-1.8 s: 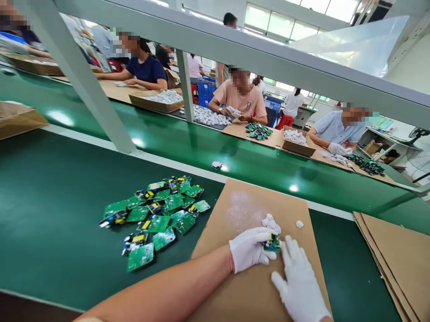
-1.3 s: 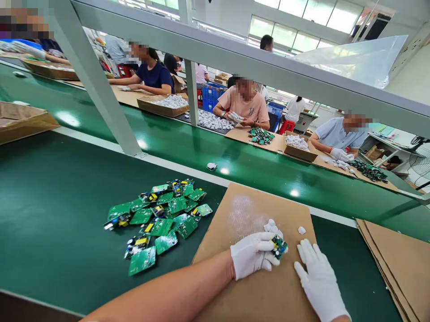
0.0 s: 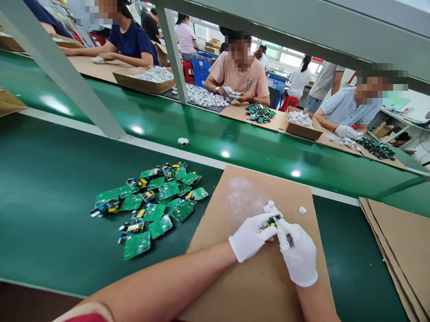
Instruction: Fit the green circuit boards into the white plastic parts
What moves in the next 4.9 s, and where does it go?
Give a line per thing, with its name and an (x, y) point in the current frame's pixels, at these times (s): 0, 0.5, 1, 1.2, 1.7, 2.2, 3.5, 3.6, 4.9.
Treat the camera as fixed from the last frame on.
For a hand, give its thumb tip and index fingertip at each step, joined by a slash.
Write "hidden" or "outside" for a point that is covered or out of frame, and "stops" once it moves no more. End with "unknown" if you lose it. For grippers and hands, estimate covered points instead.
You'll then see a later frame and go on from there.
green circuit board: (273, 221) (272, 223) (275, 224) (279, 226) (280, 232) (283, 240) (284, 230) (283, 230) (270, 207)
white plastic part: hidden hidden (287, 232) (280, 232) (283, 233) (286, 234) (282, 238) (281, 238) (265, 208)
left hand: (280, 228)/(284, 218) (285, 232)/(283, 229) (283, 227)/(284, 227) (280, 224)/(286, 231) (288, 238)/(288, 237) (282, 228)/(286, 227) (287, 237)/(288, 239) (287, 238)/(289, 241) (263, 201)/(261, 195)
right hand: (285, 230)/(278, 224) (281, 231)/(275, 225) (278, 231)/(285, 210) (276, 227)/(275, 210) (278, 227)/(274, 219) (284, 226)/(277, 208) (283, 226)/(269, 220) (279, 227)/(269, 220) (279, 224)/(275, 207)

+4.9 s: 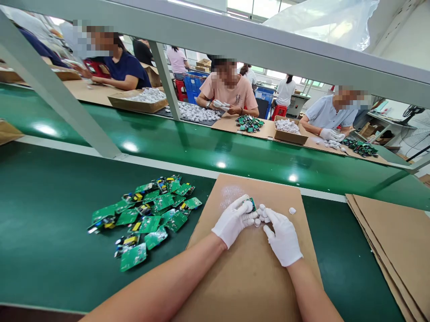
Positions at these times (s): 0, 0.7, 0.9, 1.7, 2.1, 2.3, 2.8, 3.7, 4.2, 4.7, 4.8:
green circuit board: (251, 205) (232, 178) (226, 170) stops
green circuit board: (192, 204) (192, 204) (192, 204) (234, 216) (267, 226) (266, 232) (261, 226) (262, 221) (256, 213) stops
white plastic part: (247, 207) (231, 177) (226, 167) stops
left hand: (250, 203)/(250, 198) (253, 167)/(247, 161) (242, 181)/(243, 173) (201, 210)/(204, 196) (266, 221)/(274, 220) (265, 224)/(274, 227) (261, 222)/(269, 222) (267, 233)/(270, 214) (265, 222)/(265, 214) (262, 215)/(267, 208) (263, 216)/(268, 211)
right hand: (269, 225)/(265, 208) (282, 218)/(277, 215) (286, 213)/(282, 221) (289, 255)/(299, 234) (278, 260)/(286, 232) (294, 251)/(299, 229) (314, 244)/(313, 232) (282, 217)/(272, 217) (272, 228)/(271, 218) (272, 231)/(271, 223) (272, 230)/(270, 223)

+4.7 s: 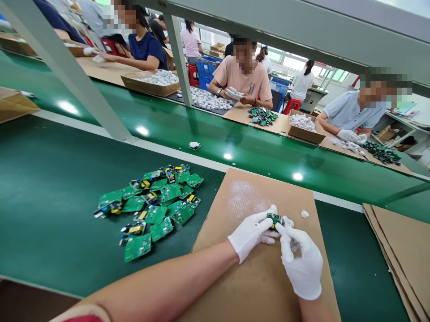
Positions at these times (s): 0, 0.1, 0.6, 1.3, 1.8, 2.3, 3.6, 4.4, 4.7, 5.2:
green circuit board: (273, 221) (272, 220) (271, 221) (272, 221) (272, 225) (279, 231) (281, 234) (280, 234) (279, 233) (283, 233)
white plastic part: hidden hidden hidden (278, 228) (276, 230) (280, 235) hidden hidden hidden (281, 237)
left hand: (276, 221)/(279, 212) (277, 222)/(280, 215) (279, 226)/(280, 212) (278, 226)/(283, 217) (284, 234)/(281, 235) (284, 234)/(289, 233) (284, 234)/(292, 228) (284, 240)/(287, 239) (284, 237)/(284, 242) (284, 235)/(291, 236)
right hand: (284, 238)/(284, 230) (284, 238)/(283, 230) (285, 234)/(284, 229) (279, 234)/(279, 221) (278, 235)/(273, 234) (274, 234)/(279, 214) (280, 229)/(279, 212) (278, 232)/(271, 218) stops

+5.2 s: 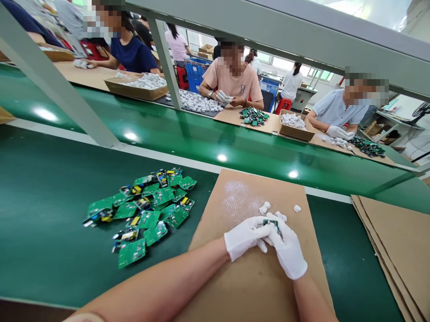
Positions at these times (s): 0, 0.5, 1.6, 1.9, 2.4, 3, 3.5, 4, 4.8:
green circuit board: (271, 224) (270, 223) (287, 221) (258, 171) (239, 170) stops
green circuit board: (187, 183) (187, 183) (187, 183) (187, 183) (187, 183) hidden hidden (240, 200) (267, 228)
white plastic part: (270, 229) (269, 228) (265, 211) (255, 195) (239, 168) stops
left hand: (276, 228)/(283, 229) (277, 230)/(282, 229) (267, 207)/(268, 204) (258, 172)/(252, 163) (248, 180)/(249, 169) (198, 201)/(205, 189) (196, 186)/(204, 176) (245, 186)/(249, 181) (267, 219)/(273, 214)
right hand: (269, 226)/(266, 215) (273, 223)/(266, 213) (284, 221)/(281, 213) (283, 222)/(275, 213) (289, 219)/(285, 205) (281, 228)/(276, 215) (279, 229)/(286, 214) (293, 220)/(289, 211) (285, 222)/(281, 218)

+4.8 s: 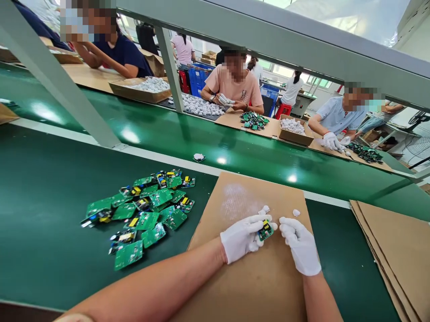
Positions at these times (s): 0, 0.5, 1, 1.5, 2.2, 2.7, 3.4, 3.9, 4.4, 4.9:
green circuit board: (265, 231) (266, 220) (265, 220) (265, 218) (264, 222) (265, 223) (266, 224) stops
left hand: (266, 222)/(272, 217) (264, 218)/(269, 210) (262, 219)/(269, 210) (270, 228)/(270, 212) (267, 235)/(269, 209) (270, 225)/(274, 218) (274, 229)/(274, 232) (268, 222)/(270, 233) (277, 230)/(274, 233) (270, 223)/(275, 228)
right hand: (284, 226)/(280, 222) (283, 226)/(282, 214) (286, 225)/(280, 216) (275, 233)/(276, 229) (275, 233)/(274, 229) (272, 233)/(273, 222) (268, 234)/(278, 211) (268, 237)/(277, 211) (265, 234)/(262, 225) (268, 230)/(269, 210)

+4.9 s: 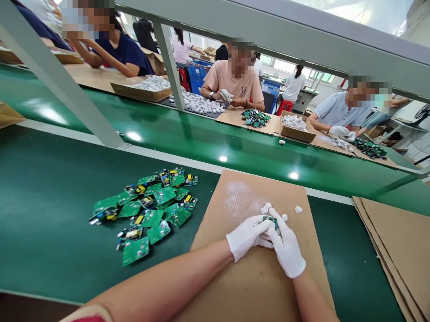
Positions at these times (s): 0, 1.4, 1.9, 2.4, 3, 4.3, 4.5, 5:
green circuit board: (271, 222) (270, 219) (270, 221) (267, 221) (269, 221) (273, 221) (267, 216) (259, 190)
white plastic part: hidden hidden hidden (267, 228) (270, 228) (273, 225) (265, 217) (259, 194)
left hand: (273, 220)/(277, 225) (279, 225)/(283, 227) (275, 224)/(280, 230) (279, 229)/(278, 228) (276, 223)/(279, 230) (276, 222)/(279, 226) (270, 216)/(275, 218) (266, 193)/(264, 192)
right hand: (271, 226)/(272, 207) (273, 222)/(264, 215) (273, 223)/(264, 216) (274, 222)/(265, 214) (275, 222)/(264, 215) (266, 227)/(267, 210) (278, 224)/(279, 207) (292, 218)/(289, 205)

